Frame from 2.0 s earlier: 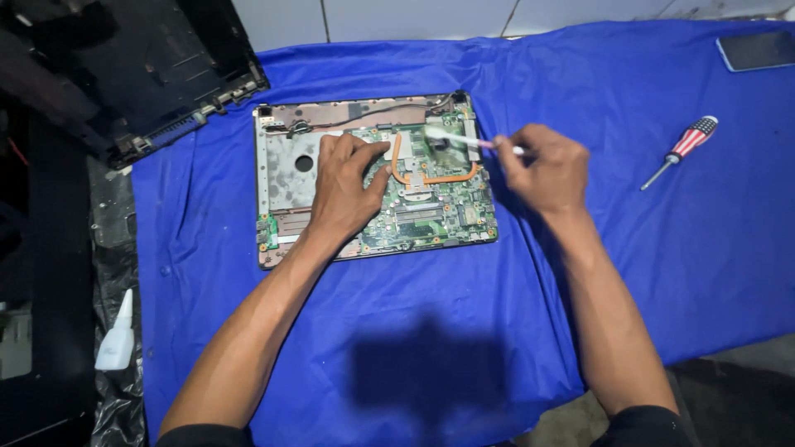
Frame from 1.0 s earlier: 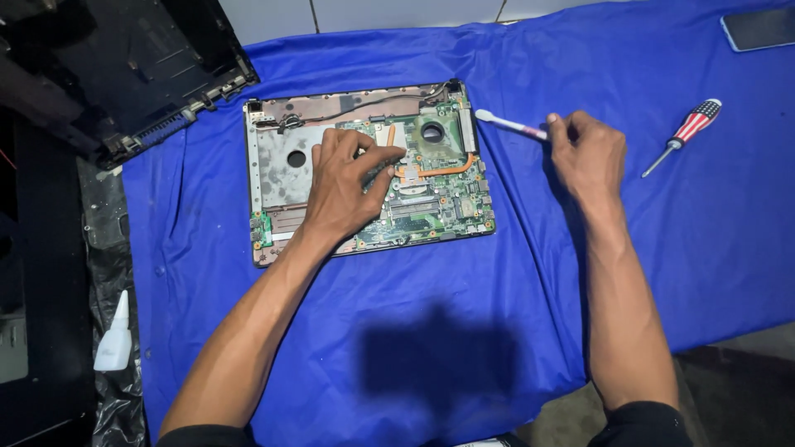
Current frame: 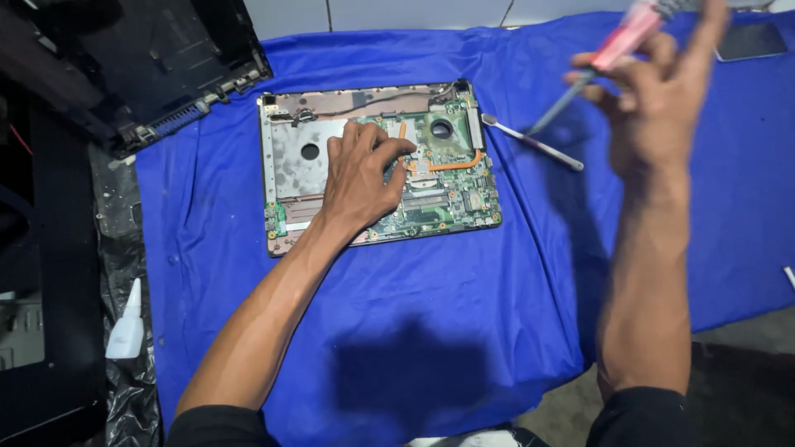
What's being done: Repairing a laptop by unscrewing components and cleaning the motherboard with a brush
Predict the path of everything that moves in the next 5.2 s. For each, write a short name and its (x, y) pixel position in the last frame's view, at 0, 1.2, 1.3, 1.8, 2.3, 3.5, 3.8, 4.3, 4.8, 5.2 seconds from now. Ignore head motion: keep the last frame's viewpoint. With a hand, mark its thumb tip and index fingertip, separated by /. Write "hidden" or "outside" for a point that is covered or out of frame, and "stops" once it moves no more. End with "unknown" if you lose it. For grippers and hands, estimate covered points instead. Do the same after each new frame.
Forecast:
stars-and-stripes screwdriver: (604, 62) (443, 93) (441, 96) (437, 102) (433, 108) stops
right hand: (607, 71)/outside (450, 78)/(476, 24) (446, 81)/(476, 25) (442, 90)/(468, 32) (463, 74)/(450, 37) (450, 54)/(441, 30) (452, 63)/(440, 17) (452, 61)/(434, 19) (451, 79)/(432, 26) (429, 67)/(429, 27)

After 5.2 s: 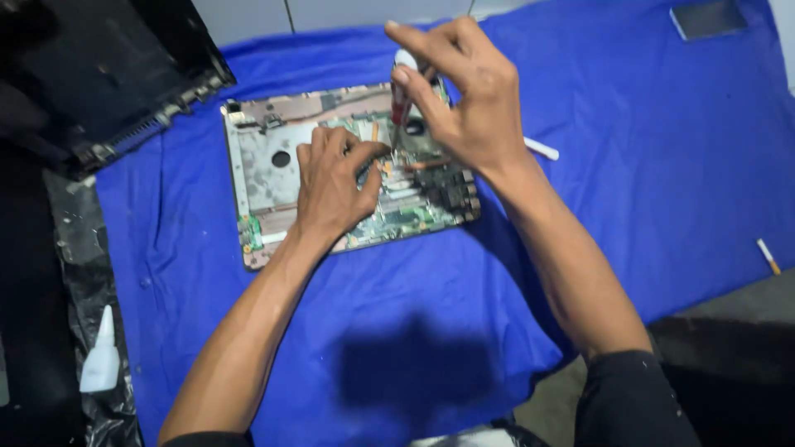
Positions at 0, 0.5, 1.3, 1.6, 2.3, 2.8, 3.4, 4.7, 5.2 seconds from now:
white and pink toothbrush: (530, 144) (530, 144) (530, 144) (530, 144) (530, 144) (530, 144) (662, 59) (492, 112) (488, 101)
stars-and-stripes screwdriver: (399, 109) (388, 108) (391, 115) (393, 118) (401, 112) (530, 63) (609, 93) stops
right hand: (397, 67)/(393, 27) (404, 74)/(388, 26) (414, 74)/(386, 42) (389, 90)/(386, 37) (388, 114)/(407, 37) (535, 78)/(542, 17) (674, 75)/(661, 62) (502, 114)/(507, 117) (508, 108)/(506, 106)

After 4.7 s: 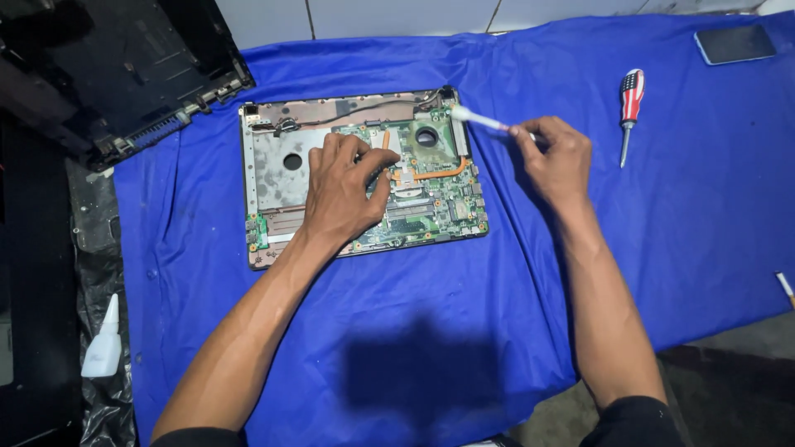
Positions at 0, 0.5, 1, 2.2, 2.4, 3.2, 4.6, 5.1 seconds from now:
white and pink toothbrush: (503, 127) (499, 116) (519, 136) (557, 227) stops
stars-and-stripes screwdriver: (629, 117) (629, 117) (629, 117) (630, 117) (618, 109) (506, 152) (442, 156) (445, 156)
left hand: (384, 177)/(393, 163) (384, 177)/(388, 153) (384, 177)/(386, 155) (386, 173)/(387, 154) (384, 174)/(386, 155) (390, 187)/(408, 172) (393, 197)/(414, 188) (391, 196)/(415, 189)
right hand: (514, 129)/(519, 132) (521, 123)/(519, 121) (541, 126)/(549, 134) (623, 140)/(651, 111) (614, 123)/(625, 107) (512, 114)/(492, 98) (439, 127)/(470, 94) (443, 129)/(475, 94)

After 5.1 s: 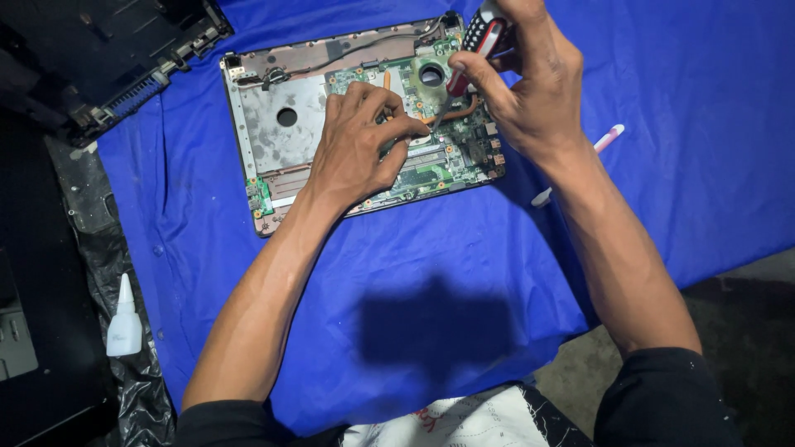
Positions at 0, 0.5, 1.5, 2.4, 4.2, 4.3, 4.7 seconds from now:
stars-and-stripes screwdriver: (461, 78) (458, 78) (457, 59) (427, 53) (412, 55) (415, 57) (416, 50)
left hand: (398, 142)/(423, 132) (400, 141)/(423, 130) (392, 126)/(404, 111) (383, 135)/(402, 112) (377, 141)/(403, 115) stops
right hand: (452, 52)/(489, 2) (449, 51)/(481, 1) (451, 48)/(485, 3) (425, 39)/(454, 12) (409, 2)/(426, 19) (403, 1)/(421, 44) (414, 8)/(429, 40)

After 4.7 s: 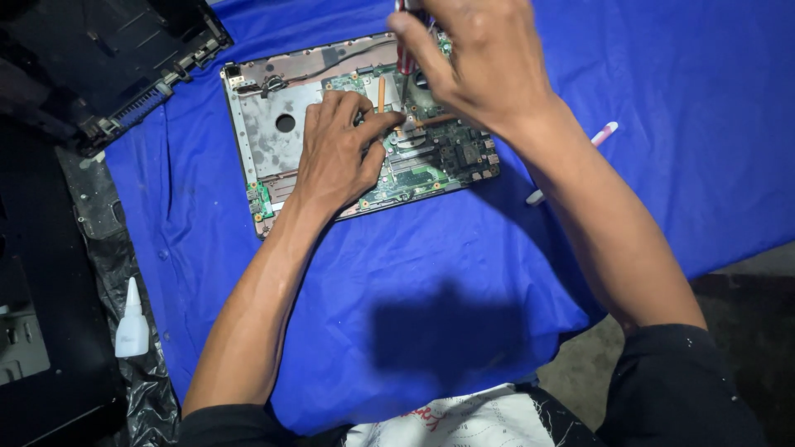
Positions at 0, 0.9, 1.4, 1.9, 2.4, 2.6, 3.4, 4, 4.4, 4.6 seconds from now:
white and pink toothbrush: (595, 143) (595, 143) (595, 143) (595, 143) (595, 143) (595, 143) (595, 143) (582, 149) (489, 79) (471, 81)
stars-and-stripes screwdriver: (405, 56) (418, 85) (410, 91) (406, 94) (405, 96) (402, 95) (549, 53) stops
left hand: (374, 144)/(400, 116) (386, 127)/(385, 113) (388, 136)/(381, 131) (387, 138)/(380, 132) (389, 135)/(382, 132) (389, 133)/(381, 131) (385, 135)/(380, 130) (371, 148)/(377, 135) (244, 169)/(220, 146) (255, 177)/(237, 158)
right hand: (401, 16)/(417, 45) (408, 73)/outside (397, 86)/outside (393, 87)/(399, 2) (408, 87)/(397, 17) (395, 101)/(404, 30) (586, 52)/(589, 39) (558, 155)/(550, 147) (474, 111)/(481, 84) (462, 107)/(472, 87)

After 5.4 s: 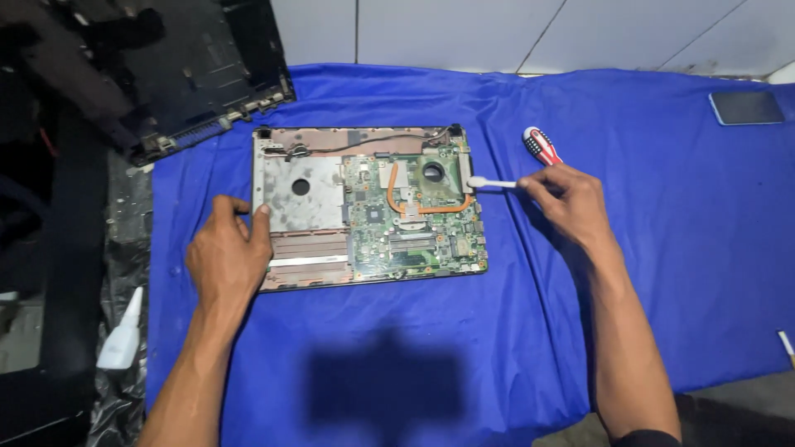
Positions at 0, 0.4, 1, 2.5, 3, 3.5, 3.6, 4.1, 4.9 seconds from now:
white and pink toothbrush: (518, 184) (512, 170) (494, 147) (376, 185) (366, 191) (390, 211) (413, 192) (418, 225) (445, 221)
right hand: (522, 181)/(523, 181) (514, 171)/(524, 172) (504, 162)/(499, 155) (387, 214)/(386, 190) (387, 226)/(381, 199) (434, 210)/(410, 202) (444, 204)/(423, 195) (433, 197)/(452, 211) (470, 185)/(488, 203)

